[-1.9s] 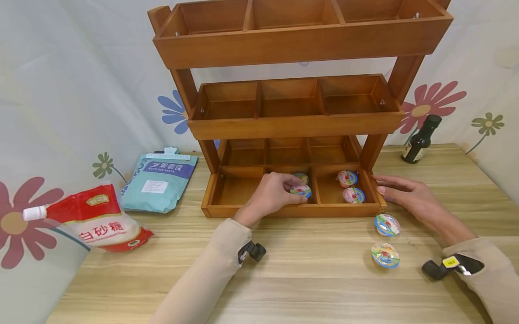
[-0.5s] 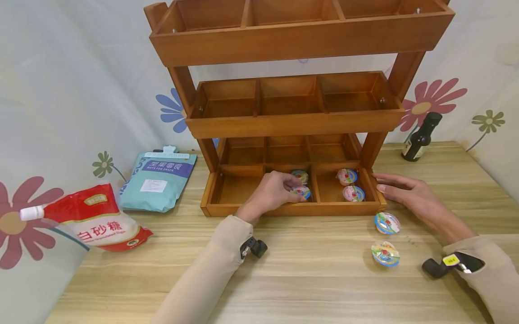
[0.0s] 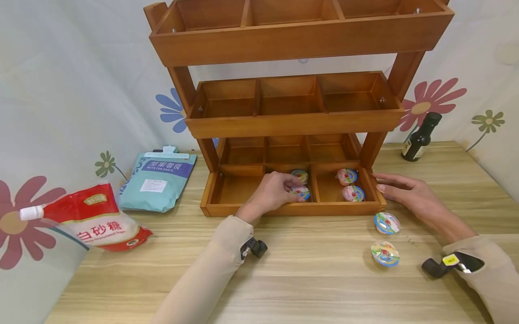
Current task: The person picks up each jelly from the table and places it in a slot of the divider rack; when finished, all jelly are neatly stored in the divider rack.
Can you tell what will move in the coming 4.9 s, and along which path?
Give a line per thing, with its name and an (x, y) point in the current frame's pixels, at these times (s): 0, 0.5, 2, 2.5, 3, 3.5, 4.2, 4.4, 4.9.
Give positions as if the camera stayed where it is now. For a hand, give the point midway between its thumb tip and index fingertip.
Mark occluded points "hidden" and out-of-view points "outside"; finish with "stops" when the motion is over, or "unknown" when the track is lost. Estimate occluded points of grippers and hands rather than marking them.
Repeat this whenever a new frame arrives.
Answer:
left hand: (297, 192) (294, 191) (377, 233) (380, 246) (378, 253) (379, 252) (378, 254) (378, 253) (374, 247)

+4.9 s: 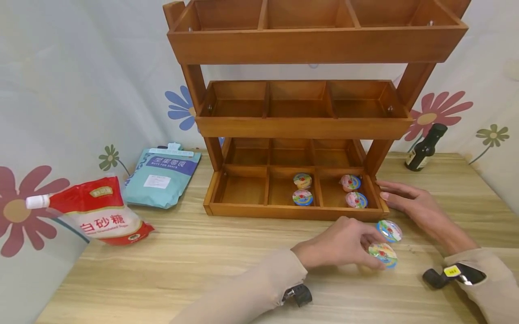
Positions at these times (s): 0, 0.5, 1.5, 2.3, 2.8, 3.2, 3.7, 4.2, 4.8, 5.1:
jelly cup with yellow and blue lid: (383, 255) (361, 233) (307, 202) (271, 181) (256, 176) (252, 176) (251, 180) (253, 181) stops
left hand: (377, 254) (355, 232) (304, 203) (267, 182) (253, 176) (249, 176) (248, 179) (249, 181) stops

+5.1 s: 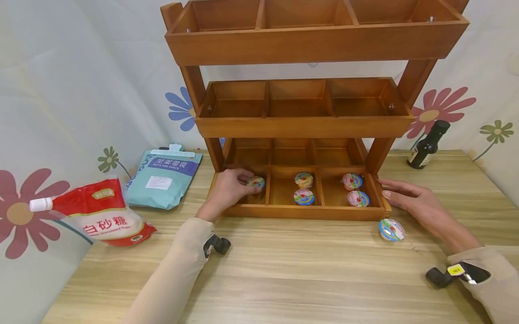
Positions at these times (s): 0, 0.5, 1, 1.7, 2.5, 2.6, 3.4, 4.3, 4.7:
left hand: (253, 182) (253, 182) (250, 180) (279, 186) (351, 207) (359, 210) (389, 224) (387, 228) (387, 231)

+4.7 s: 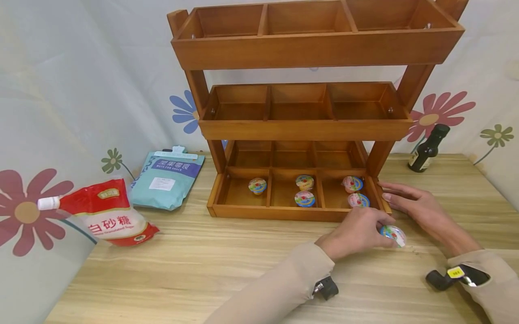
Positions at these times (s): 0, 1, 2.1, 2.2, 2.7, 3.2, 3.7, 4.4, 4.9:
jelly cup with pink, green and blue lid: (392, 235) (393, 238) (362, 223) (352, 219) (316, 203) (282, 194) (254, 188) (252, 194) (254, 195)
left hand: (387, 233) (385, 237) (356, 223) (347, 219) (312, 203) (278, 194) (251, 189) (249, 193) (250, 195)

